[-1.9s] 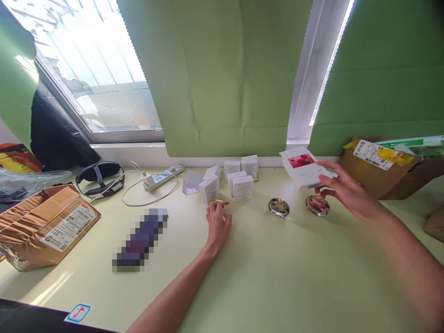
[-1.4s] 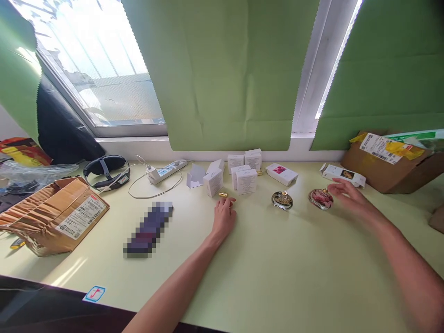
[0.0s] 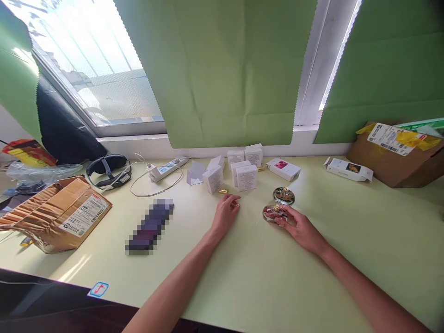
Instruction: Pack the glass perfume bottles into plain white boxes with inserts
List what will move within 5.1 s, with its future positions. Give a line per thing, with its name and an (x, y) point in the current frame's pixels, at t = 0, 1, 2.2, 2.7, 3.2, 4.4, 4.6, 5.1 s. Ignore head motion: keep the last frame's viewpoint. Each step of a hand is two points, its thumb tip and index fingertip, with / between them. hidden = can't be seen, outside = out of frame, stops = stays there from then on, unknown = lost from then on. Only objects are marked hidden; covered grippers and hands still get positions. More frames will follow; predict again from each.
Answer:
small gold spray nozzle: (235, 202) (267, 198) hidden (269, 203) hidden hidden hidden hidden
left hand: (237, 206)/(240, 200) (266, 193)/(270, 194) (273, 200)/(275, 190) (268, 204)/(273, 192) (272, 203)/(277, 195) stops
right hand: (277, 219)/(274, 209) (269, 213)/(266, 206) (274, 215)/(272, 197) (275, 214)/(269, 199) stops

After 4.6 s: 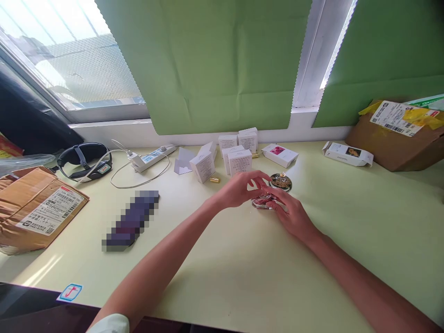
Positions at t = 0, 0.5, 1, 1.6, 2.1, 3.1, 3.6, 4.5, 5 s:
white perfume box with pink flower picture: (280, 154) (280, 154) (280, 154) (280, 154) (280, 154) (278, 153) (307, 179) (268, 229) (262, 220)
round pink glass perfume bottle: (263, 202) (263, 201) (265, 196) (265, 197) (265, 200) (260, 195) (250, 185) (251, 186) (253, 182)
round amber glass perfume bottle: (280, 183) (280, 183) (280, 183) (280, 183) (280, 183) (280, 183) (280, 183) (283, 170) (285, 163)
gold perfume cap: (215, 180) (215, 180) (217, 180) (228, 179) (268, 185) (262, 184) (251, 174) stops
left hand: (267, 191)/(273, 183) (267, 192)/(272, 184) (213, 182)/(223, 177) (229, 185)/(236, 178) (269, 192)/(273, 185) (268, 199)/(261, 176) (254, 182)/(244, 165) (257, 214)/(256, 196) (254, 208)/(249, 187)
right hand: (272, 203)/(263, 188) (272, 202)/(263, 188) (269, 201)/(272, 179) (269, 202)/(269, 185) (268, 202)/(270, 180) (281, 159)/(291, 144) (332, 173)/(300, 177) (281, 169)/(284, 167) (255, 192)/(249, 181)

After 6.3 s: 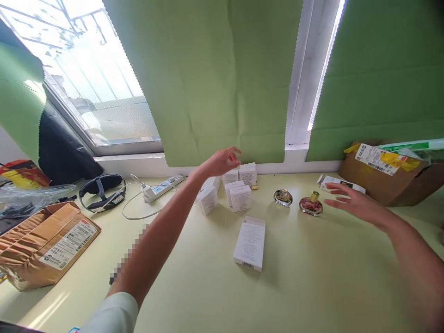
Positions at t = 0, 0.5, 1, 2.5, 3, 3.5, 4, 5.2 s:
plain white cardboard insert: (212, 183) (212, 183) (214, 177) (267, 225) (266, 223) (266, 230) (267, 223) (267, 223)
left hand: (241, 164)/(242, 157) (220, 181)/(213, 170) (217, 177)/(208, 162) (267, 242)/(260, 213) (249, 220)/(243, 202) (245, 217)/(245, 204) (245, 215)/(244, 204) (250, 222)/(249, 212)
right hand: (325, 198)/(325, 186) (335, 169)/(334, 165) (333, 173)/(326, 167) (289, 221)/(280, 208) (285, 222)/(284, 205) (284, 223)/(277, 210) (288, 218)/(281, 213) (285, 226)/(277, 227)

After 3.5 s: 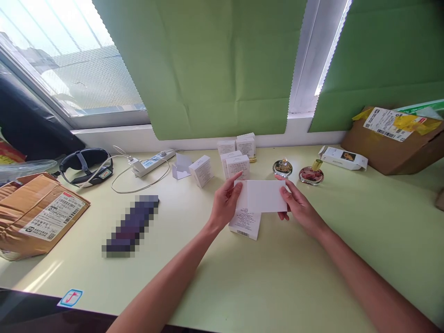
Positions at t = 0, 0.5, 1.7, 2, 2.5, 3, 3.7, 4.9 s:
white perfume box with pink flower picture: (246, 221) (246, 221) (246, 221) (246, 221) (249, 204) (252, 199) (251, 199) (249, 193)
plain white cardboard insert: (264, 196) (265, 189) (264, 189) (277, 173) (283, 171) (245, 162) (243, 170) (240, 170)
left hand: (241, 185)/(241, 173) (241, 183)/(240, 173) (246, 189)/(245, 180) (245, 191)/(242, 178) (252, 197)/(247, 191) (251, 196)/(243, 179) (244, 188)/(244, 179) (238, 186)/(239, 177)
right hand: (283, 189)/(275, 178) (287, 185)/(279, 180) (283, 192)/(274, 194) (287, 186)/(283, 182) (285, 188)/(282, 171) (257, 177)/(253, 165) (260, 182)/(250, 172) (254, 176)/(248, 162)

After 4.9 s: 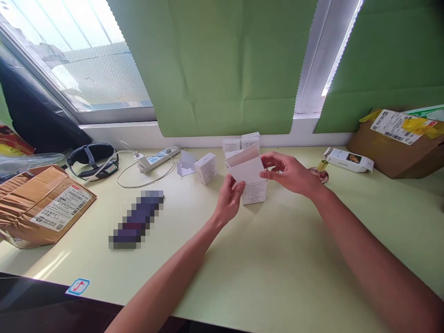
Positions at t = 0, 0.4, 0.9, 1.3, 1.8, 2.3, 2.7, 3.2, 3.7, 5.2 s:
plain white cardboard insert: (246, 167) (247, 167) (243, 168) (246, 167) (242, 169) (242, 168) (249, 171) (251, 173) (254, 184) (247, 174)
left hand: (244, 184)/(245, 175) (244, 184)/(245, 175) (241, 182)/(242, 174) (243, 184)/(245, 175) (239, 179)/(241, 175) (238, 181)/(240, 175) (236, 179)/(242, 174) (239, 179)/(245, 175) (245, 193)/(247, 177) (240, 187)/(242, 170)
right hand: (261, 174)/(254, 160) (263, 177)/(258, 165) (258, 174)/(255, 163) (262, 178)/(260, 168) (257, 180)/(257, 171) (256, 179)/(257, 171) (261, 176)/(258, 175) (258, 176)/(256, 179) (259, 191)/(260, 181) (258, 182)/(257, 164)

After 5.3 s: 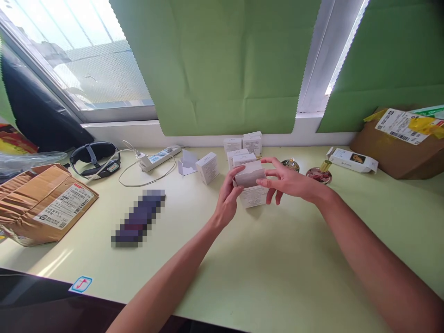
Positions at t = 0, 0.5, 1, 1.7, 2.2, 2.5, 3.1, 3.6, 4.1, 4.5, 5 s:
white perfume box with pink flower picture: (254, 196) (253, 197) (259, 196) (260, 200) (260, 202) (260, 203) (259, 205) (261, 202) stops
round pink glass perfume bottle: (319, 176) (319, 176) (298, 176) (261, 177) (259, 184) (260, 188) (258, 191) (260, 193) hidden hidden hidden
gold perfume cap: (325, 166) (325, 166) (310, 164) (278, 160) (267, 175) (262, 180) (261, 186) (260, 191) hidden hidden hidden
plain white cardboard insert: (250, 174) (251, 178) (259, 181) hidden hidden hidden hidden hidden hidden hidden hidden
left hand: (241, 187)/(244, 170) (246, 188)/(248, 171) (250, 188)/(252, 185) (254, 194)/(257, 178) (258, 194)/(258, 177) (259, 196)/(257, 183) (259, 194)/(261, 187) (252, 190)/(255, 180) (254, 192)/(257, 191) (251, 193)/(258, 187) (255, 196)/(262, 190)
right hand: (260, 182)/(258, 164) (263, 189)/(255, 173) unknown

